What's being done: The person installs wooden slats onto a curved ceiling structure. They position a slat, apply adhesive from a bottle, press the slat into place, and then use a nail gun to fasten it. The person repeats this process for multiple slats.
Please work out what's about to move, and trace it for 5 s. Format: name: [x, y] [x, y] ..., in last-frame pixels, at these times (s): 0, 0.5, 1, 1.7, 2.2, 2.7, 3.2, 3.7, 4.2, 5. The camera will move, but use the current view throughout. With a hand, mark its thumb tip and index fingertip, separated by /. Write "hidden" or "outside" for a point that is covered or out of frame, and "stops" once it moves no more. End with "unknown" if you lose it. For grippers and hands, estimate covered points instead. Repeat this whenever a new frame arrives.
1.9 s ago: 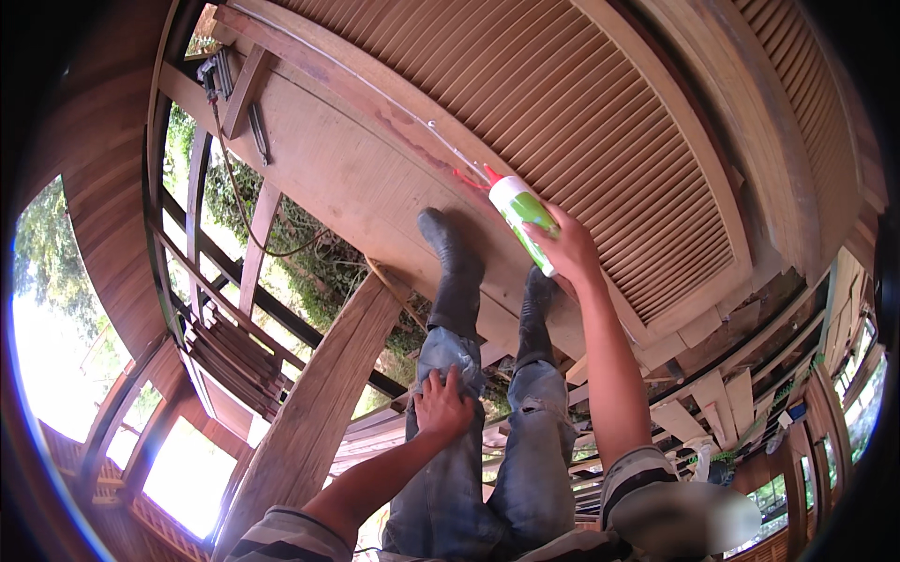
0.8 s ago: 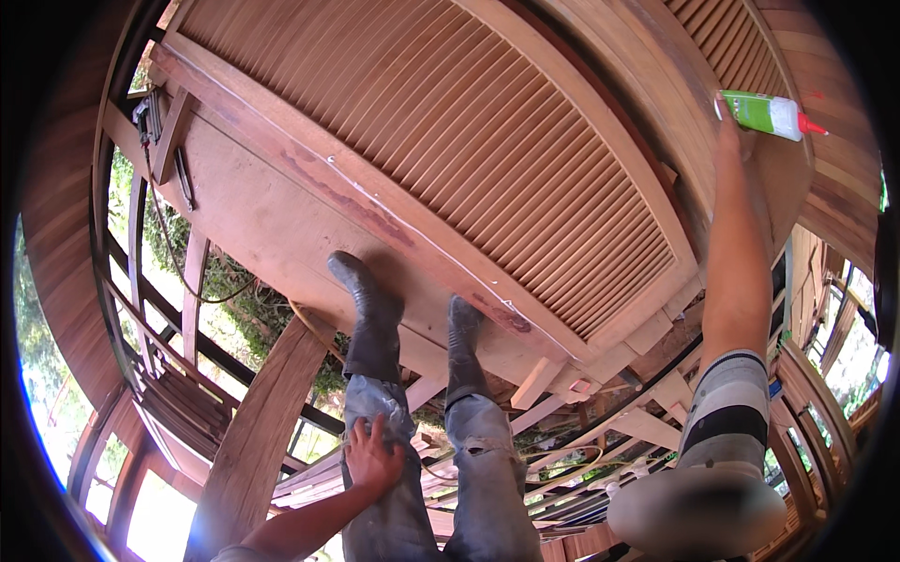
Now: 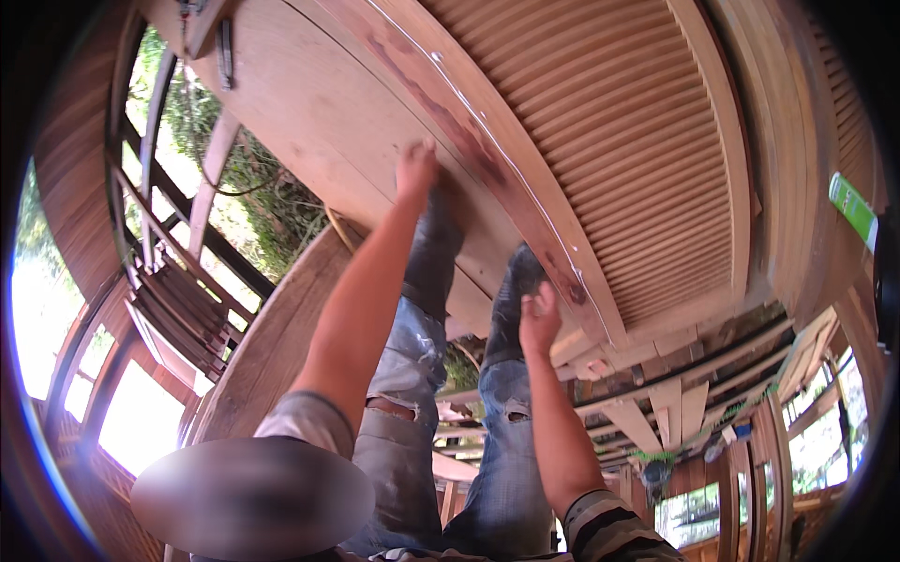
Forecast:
long reddish wooden slat: [461, 138] [443, 163] [341, 111] [314, 73] [251, 49] [306, 20] [389, 36] [411, 58] [437, 97] [493, 150]
left hand: [430, 138]/[433, 146] [412, 147]/[417, 156] [384, 176]/[405, 201] [357, 101]/[383, 126] [322, 70]/[341, 69] [364, 27]/[373, 31] [395, 16]/[395, 24] [404, 10]/[399, 26] [384, 11]/[390, 21] outside/[376, 5]
right hand: [527, 298]/[545, 283] [673, 232]/[679, 224] [474, 332]/[485, 286] [524, 442]/[581, 394] [506, 446]/[508, 383] [558, 380]/[568, 325] [545, 280]/[556, 245] [538, 254]/[555, 229] [523, 249]/[542, 228] [530, 238]/[539, 217]

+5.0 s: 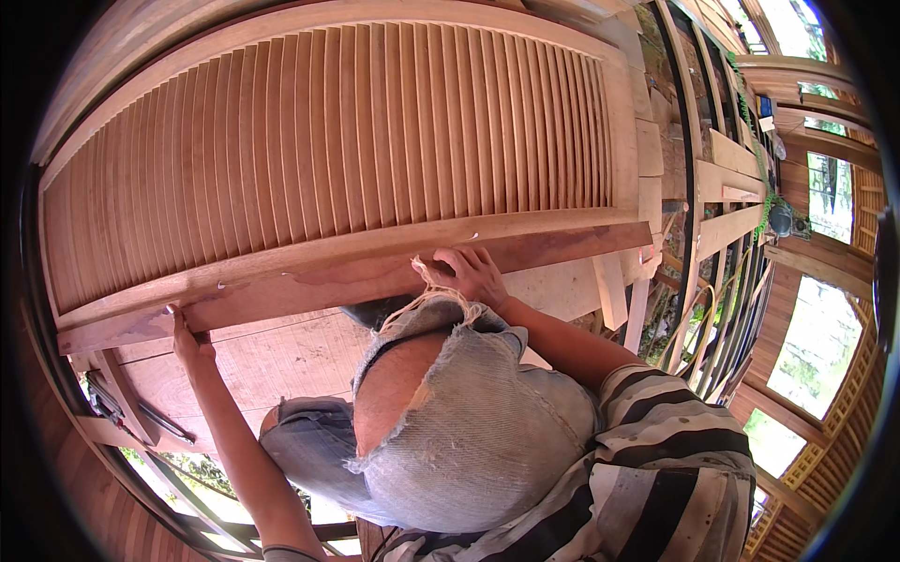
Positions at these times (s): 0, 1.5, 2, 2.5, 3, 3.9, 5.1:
long reddish wooden slat: [309, 287] [233, 297] [241, 293] [256, 293] [323, 287] [274, 300] [171, 269]
left hand: [170, 304]/[183, 300] [184, 293]/[189, 298] [181, 292]/[189, 297] [178, 296]/[183, 297] [168, 311]/[172, 306] [185, 317]/[184, 308] [177, 268]/[184, 282]
right hand: [442, 281]/[419, 262] [567, 236]/[569, 203] [611, 231]/[623, 215] [632, 229]/[640, 224] [623, 235]/[638, 235] [623, 228]/[635, 222] [165, 262]/[143, 240]

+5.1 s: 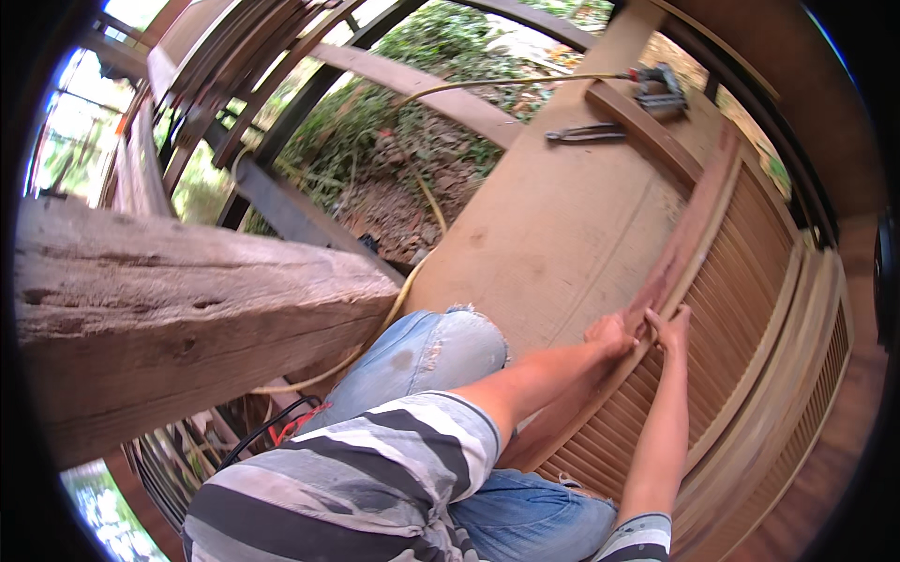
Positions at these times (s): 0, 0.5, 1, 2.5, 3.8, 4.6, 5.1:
long reddish wooden slat: [640, 316] [639, 322] [644, 326] [651, 327] [657, 339] [661, 350] [651, 350]
left hand: [636, 344]/[624, 319] [638, 345]/[627, 327] [640, 351]/[629, 328] [661, 221]/[675, 244] [602, 129]/[596, 139] unknown
right hand: [647, 312]/[674, 307] [652, 319]/[677, 312] [652, 331]/[677, 317] [637, 345]/[670, 331] [650, 346]/[682, 332] [656, 344]/[685, 333] [649, 344]/[681, 333]

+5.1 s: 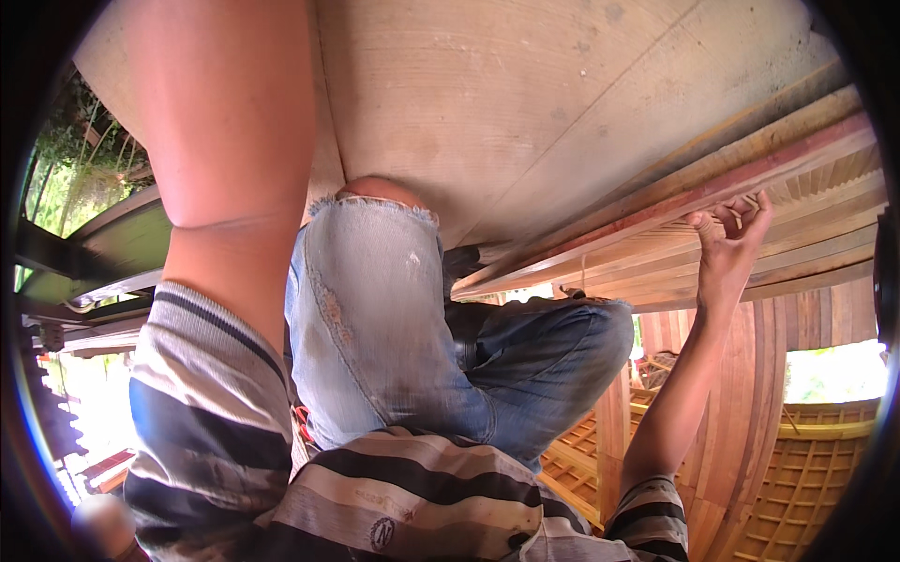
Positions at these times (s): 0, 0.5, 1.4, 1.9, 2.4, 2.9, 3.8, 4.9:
long reddish wooden slat: [689, 202] [651, 167] [581, 120] [514, 85] [529, 78] [530, 110] [589, 129] [692, 141]
short two-tone wooden block: hidden hidden hidden hidden hidden [399, 240] [663, 125] hidden
right hand: [688, 207]/[748, 186] [668, 174]/[728, 145] [664, 231]/[703, 208] [393, 284]/[406, 274] [412, 259]/[425, 256] [398, 254]/[393, 254] [652, 245]/[657, 223] unknown

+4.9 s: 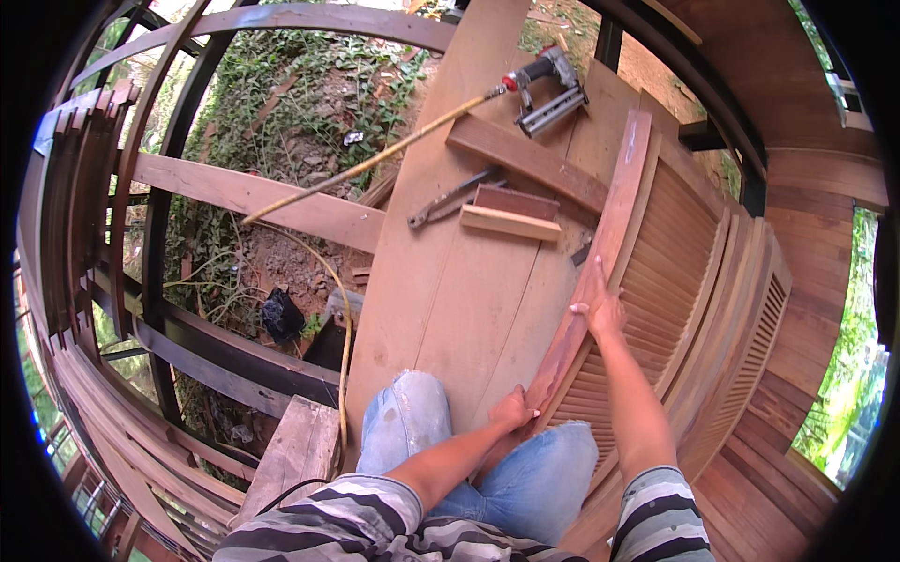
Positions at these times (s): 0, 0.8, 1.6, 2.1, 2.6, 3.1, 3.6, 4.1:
long reddish wooden slat: [560, 354] [576, 317] [614, 257] [566, 318] [567, 342] [594, 273] [607, 256] [624, 243]
left hand: [540, 408]/[523, 391] [440, 292]/[452, 242] [520, 234]/[505, 230] [584, 197]/[579, 189] [594, 193]/[581, 181] [601, 212]/[586, 189] [595, 220]/[580, 201] [549, 215]/[545, 183]
right hand: [576, 308]/[605, 256] [574, 314]/[594, 260] [585, 282]/[595, 251] [583, 268]/[578, 253] [517, 433]/[542, 455] [601, 320]/[635, 322] [621, 187]/[645, 196] [625, 186]/[649, 190]

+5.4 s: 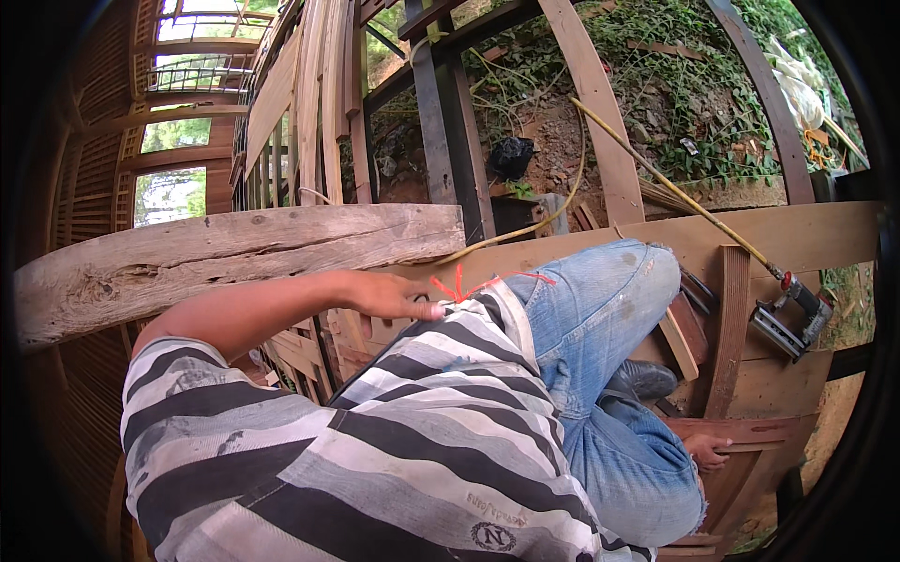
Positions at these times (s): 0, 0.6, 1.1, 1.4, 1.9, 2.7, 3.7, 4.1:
short two-tone wooden block: [683, 334] [683, 334] [683, 334] [684, 339] [715, 388] [737, 353] [748, 399] [750, 399]
left hand: [433, 315]/[421, 298] [376, 308]/[375, 313] [750, 254]/[749, 244] [663, 345]/[687, 338] [721, 389]/[729, 381] [721, 362]/[729, 335] [731, 421]/[736, 407] [730, 420]/[734, 405]

